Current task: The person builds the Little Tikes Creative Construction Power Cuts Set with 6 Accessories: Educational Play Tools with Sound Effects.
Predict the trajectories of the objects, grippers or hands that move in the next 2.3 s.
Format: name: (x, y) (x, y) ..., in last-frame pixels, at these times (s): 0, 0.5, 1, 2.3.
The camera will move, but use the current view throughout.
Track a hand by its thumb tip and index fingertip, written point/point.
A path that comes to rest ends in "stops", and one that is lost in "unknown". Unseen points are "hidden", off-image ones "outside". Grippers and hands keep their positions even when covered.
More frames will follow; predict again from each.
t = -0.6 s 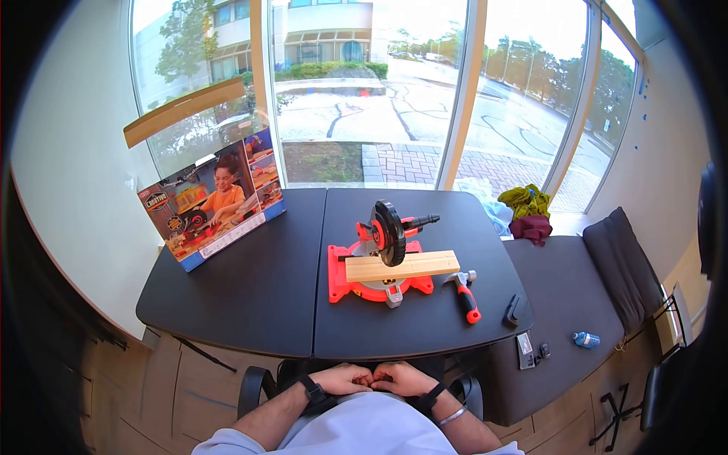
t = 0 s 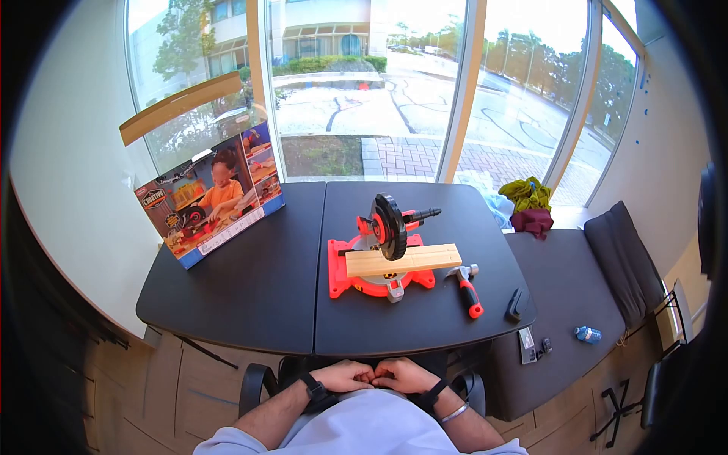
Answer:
right hand: (374, 381)/(376, 376) (375, 381)/(377, 375) (376, 380)/(378, 375) (397, 368)/(401, 365)

